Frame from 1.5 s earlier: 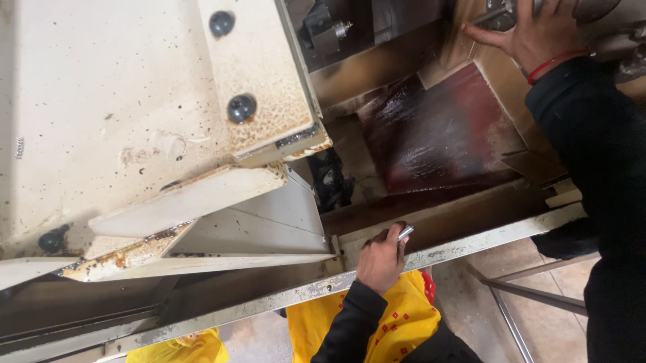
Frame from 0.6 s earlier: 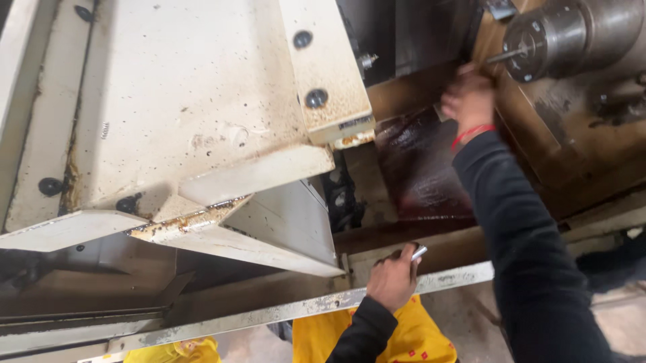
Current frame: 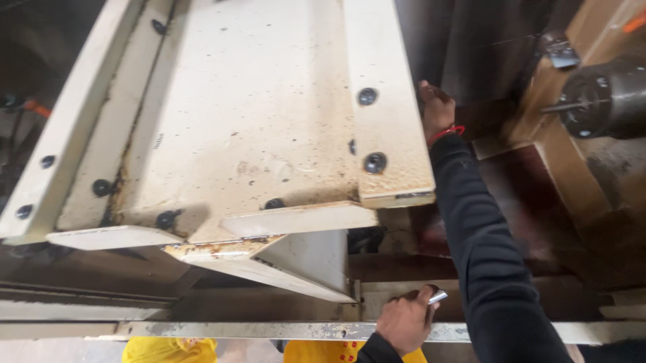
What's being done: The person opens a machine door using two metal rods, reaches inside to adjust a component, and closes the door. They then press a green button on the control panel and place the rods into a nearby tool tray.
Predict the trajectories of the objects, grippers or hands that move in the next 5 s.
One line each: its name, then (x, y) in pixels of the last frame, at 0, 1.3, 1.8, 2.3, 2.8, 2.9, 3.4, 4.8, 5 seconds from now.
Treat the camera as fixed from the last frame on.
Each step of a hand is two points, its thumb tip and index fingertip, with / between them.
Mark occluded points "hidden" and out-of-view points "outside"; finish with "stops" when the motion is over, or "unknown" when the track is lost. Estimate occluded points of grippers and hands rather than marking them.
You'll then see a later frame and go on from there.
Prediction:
cream sliding machine door with short handle: hidden outside outside (504, 266) (380, 238) (366, 242) (350, 259) (373, 236) (375, 234)
shiny steel rod: (435, 297) (443, 284) (438, 282) (347, 336) outside outside outside (14, 295) (42, 298)
left hand: (435, 305)/(430, 292) (442, 292)/(438, 279) (438, 290)/(434, 275) (349, 338)/(348, 321) outside outside outside (27, 286)/(29, 281) (54, 290)/(52, 284)
right hand: (426, 75)/(422, 78) outside outside (449, 309)/(473, 296) (363, 291)/(385, 273) (369, 289)/(396, 268) (374, 286)/(385, 278) (355, 295)/(367, 285) (349, 299)/(362, 287)

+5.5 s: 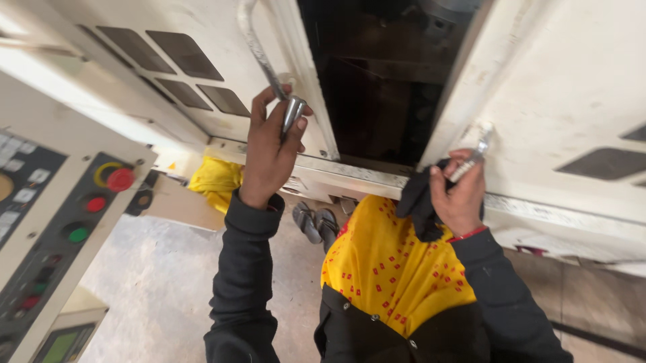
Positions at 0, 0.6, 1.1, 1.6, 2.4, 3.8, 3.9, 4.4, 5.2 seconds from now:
cream sliding machine door with short handle: (560, 101) (581, 116) (572, 101) stops
cream sliding machine door with long handle: (212, 61) (313, 73) (417, 109) stops
shiny steel rod: hidden hidden (374, 221) (394, 222) outside outside outside outside outside
shiny steel rod: (291, 116) (407, 155) (367, 225) (382, 228) (405, 239) (409, 233) (410, 235) (406, 237) (406, 239)
left hand: (300, 117)/(305, 108) (408, 163)/(417, 150) (363, 206)/(377, 198) (374, 213)/(395, 197) (409, 220)/(428, 218) (415, 215)/(427, 211) (415, 216)/(427, 213) stops
right hand: (436, 168)/(453, 154) (443, 187)/(471, 163) (380, 237)/(374, 232) (397, 246)/(388, 228) outside outside outside outside outside

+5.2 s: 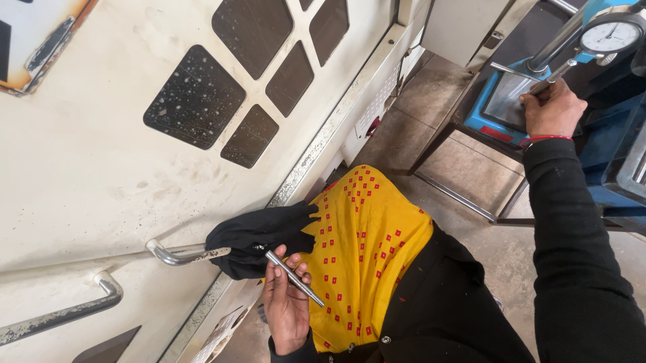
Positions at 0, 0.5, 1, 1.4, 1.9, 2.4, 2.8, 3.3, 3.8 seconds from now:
shiny steel rod: (553, 78) (554, 78) (468, 140) (358, 233) (346, 241) (334, 241) stops
shiny steel rod: (295, 278) (296, 278) (325, 252) (352, 237) (481, 133) (541, 103) (543, 99) (544, 84) (543, 82)
left hand: (277, 268)/(282, 249) (277, 268)/(282, 249) (310, 242)/(315, 224) (341, 218)/(346, 205) (335, 221)/(340, 206) (321, 224)/(324, 211) (319, 225)/(323, 212) stops
right hand: (526, 99)/(536, 98) (521, 101)/(539, 95) (454, 144)/(453, 145) (367, 241)/(367, 231) (462, 162)/(457, 156) (521, 120)/(534, 116) (520, 117)/(529, 113) (521, 102)/(534, 98) (520, 99)/(533, 95)

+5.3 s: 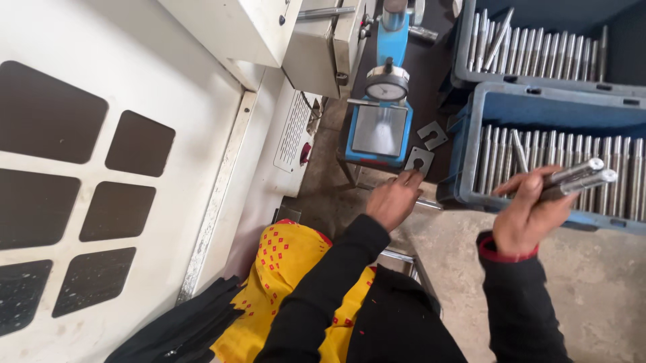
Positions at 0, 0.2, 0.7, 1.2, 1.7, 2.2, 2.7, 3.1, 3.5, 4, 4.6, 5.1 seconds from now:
shiny steel rod: (570, 173) (521, 142) (513, 140) (516, 187) (301, 270) (290, 276) (282, 297) (285, 287) (287, 308) (271, 303) stops
shiny steel rod: (580, 184) (531, 142) (522, 141) (529, 195) (298, 276) (276, 286) (267, 315) (275, 313) (268, 321) (265, 314) (270, 317) (270, 321)
flat notched metal gauge plate: (419, 162) (419, 161) (424, 170) (353, 221) (278, 289) (257, 310) (250, 330) (250, 334) (249, 337) (254, 327) (252, 331) (250, 337)
left hand: (419, 194)/(418, 177) (424, 184)/(424, 170) (420, 183)/(422, 177) (341, 219)/(346, 212) (271, 280)/(280, 256) (255, 295)/(264, 285) (249, 307)/(262, 301) (251, 309)/(265, 300) (250, 310)/(264, 305) (250, 307)/(261, 300) (249, 309)/(263, 301) (249, 313)/(263, 305)
right hand: (524, 174)/(519, 177) (512, 152)/(510, 161) (502, 149)/(503, 159) (482, 184)/(478, 184) (301, 283)/(301, 264) (288, 292)/(280, 278) (280, 317)/(273, 305) (288, 313)/(282, 304) (282, 324)/(276, 308) (274, 319)/(274, 304) (279, 319)/(279, 306) (277, 322)/(279, 314)

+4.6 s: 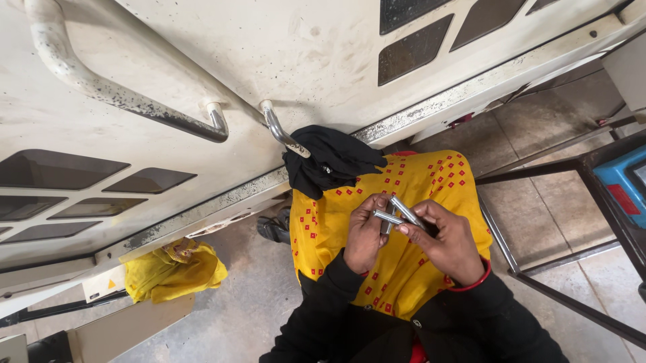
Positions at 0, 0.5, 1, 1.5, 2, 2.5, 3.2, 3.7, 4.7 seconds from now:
shiny steel rod: (408, 214) (406, 212) (417, 220) (421, 228) (410, 216) (407, 232) hidden hidden hidden
shiny steel rod: (394, 220) (391, 223) (396, 227) (403, 234) (387, 217) (383, 220) (384, 229) (374, 221) (368, 228)
flat notched metal gauge plate: (388, 218) (386, 221) (391, 216) (390, 211) (382, 217) (381, 218) (387, 222) (373, 226) (363, 222)
left hand: (382, 197)/(396, 203) (382, 200)/(396, 206) (382, 199)/(396, 206) (379, 198)/(393, 207) (375, 203)/(387, 203) (373, 203)/(390, 206) (378, 202)/(390, 214) (365, 206)/(376, 211) (358, 208)/(366, 215)
right hand: (402, 230)/(409, 220) (399, 230)/(401, 226) (388, 237)/(405, 222) (391, 239)/(402, 235) (397, 227)/(403, 212) (394, 231)/(400, 223) (379, 246)/(385, 227) (381, 218)/(378, 226) (392, 244)/(386, 233)

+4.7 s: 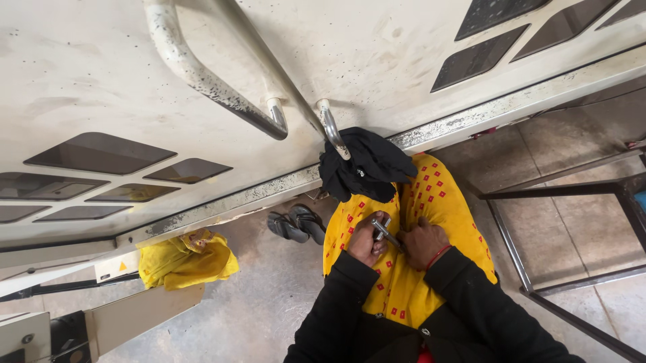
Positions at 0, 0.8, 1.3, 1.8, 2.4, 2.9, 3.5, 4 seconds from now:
shiny steel rod: hidden (435, 202) (403, 233) (406, 244) (410, 259) (433, 221) (444, 213) (403, 222)
shiny steel rod: (387, 234) (378, 233) (381, 234) (388, 238) (394, 249) (418, 206) (390, 263) (377, 259)
flat notched metal gauge plate: (383, 228) (365, 225) (379, 232) (388, 230) (399, 238) (375, 222) (392, 238) (380, 234)
left hand: (378, 213)/(387, 220) (364, 208)/(373, 217) (371, 209)/(383, 218) (384, 209)/(393, 220) (396, 212)/(403, 226) (355, 203)/(372, 208) (379, 213)/(398, 223) (367, 208)/(381, 216)
right hand: (410, 252)/(404, 240) (450, 204)/(446, 198) (382, 250)/(395, 241) (383, 258)/(394, 251) (383, 262)/(393, 254) (410, 226)/(416, 221) (484, 175)/(460, 175) (424, 226)/(413, 215)

